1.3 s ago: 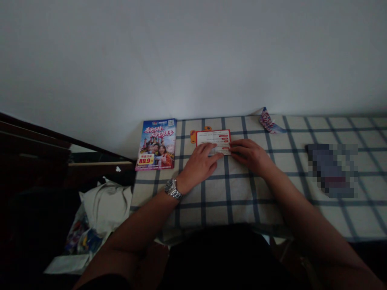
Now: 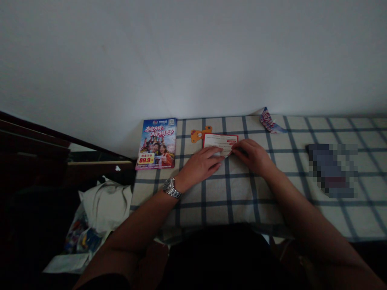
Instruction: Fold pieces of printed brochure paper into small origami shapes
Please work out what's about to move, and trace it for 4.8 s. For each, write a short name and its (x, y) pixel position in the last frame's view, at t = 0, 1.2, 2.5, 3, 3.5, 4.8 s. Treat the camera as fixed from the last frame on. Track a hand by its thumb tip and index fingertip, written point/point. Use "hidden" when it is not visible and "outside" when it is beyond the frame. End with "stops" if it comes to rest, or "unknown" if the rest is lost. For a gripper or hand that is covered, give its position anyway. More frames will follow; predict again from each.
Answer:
left hand: (220, 165)/(224, 161) (221, 169)/(224, 165) (221, 169)/(227, 161) (219, 171)/(226, 162) stops
right hand: (234, 152)/(232, 151) (228, 149)/(229, 147) (227, 148)/(227, 147) (230, 161)/(222, 153) (232, 165)/(225, 158) (232, 163)/(224, 159)

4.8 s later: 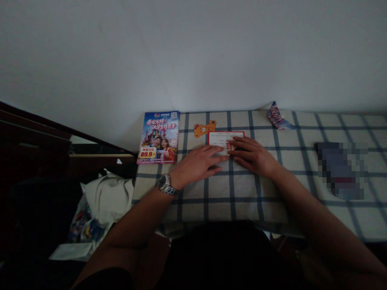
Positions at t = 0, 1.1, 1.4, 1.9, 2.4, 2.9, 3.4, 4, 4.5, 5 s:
left hand: (221, 169)/(228, 159) (219, 166)/(224, 160) (216, 159)/(221, 153) (220, 158)/(224, 152) (219, 158)/(223, 152) (219, 160)/(225, 153) (219, 162)/(226, 157) (219, 166)/(228, 160) stops

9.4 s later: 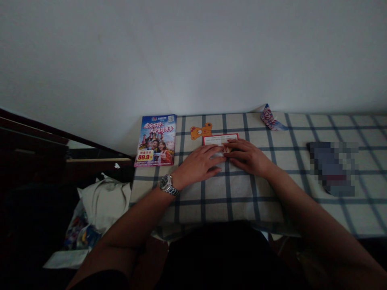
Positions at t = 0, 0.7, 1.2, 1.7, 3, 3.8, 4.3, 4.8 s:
right hand: (232, 161)/(224, 157) (232, 161)/(225, 157) (231, 159)/(224, 156) (228, 156)/(225, 155) (230, 155)/(230, 156) (236, 144)/(239, 148) (241, 139)/(244, 143) (234, 149)/(236, 149)

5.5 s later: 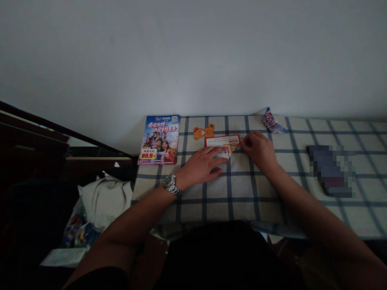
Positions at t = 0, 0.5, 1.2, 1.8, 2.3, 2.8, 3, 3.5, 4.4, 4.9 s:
left hand: (222, 171)/(227, 161) (222, 170)/(228, 161) (220, 166)/(225, 157) (220, 167)/(225, 157) (221, 166)/(229, 153) (220, 166)/(228, 160) stops
right hand: (243, 142)/(245, 146) (238, 148)/(239, 149) (228, 158)/(228, 157) (229, 163)/(228, 159) (234, 168)/(226, 164) (239, 162)/(231, 156) (239, 160)/(233, 154) (245, 151)/(236, 144) (240, 151)/(232, 147) (233, 158)/(226, 152)

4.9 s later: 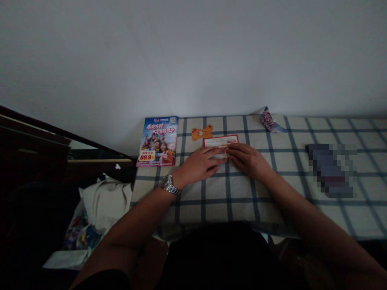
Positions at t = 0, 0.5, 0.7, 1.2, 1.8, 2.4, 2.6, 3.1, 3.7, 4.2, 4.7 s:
left hand: (219, 168)/(227, 161) (217, 166)/(226, 160) (215, 165)/(223, 160) (215, 163)/(221, 161) (216, 164)/(218, 161) (216, 163)/(218, 161) (217, 163)/(218, 161) (219, 159)/(221, 152) (219, 155)/(222, 146) (219, 155)/(219, 151) (218, 162)/(223, 154)
right hand: (232, 158)/(224, 152) (232, 158)/(224, 152) (231, 159)/(224, 152) (231, 160)/(224, 153) (230, 166)/(224, 162) (230, 169)/(225, 163) (230, 169)/(223, 164) (229, 170)/(223, 165) (229, 171)/(222, 163) (229, 170)/(221, 164) (230, 168)/(223, 161)

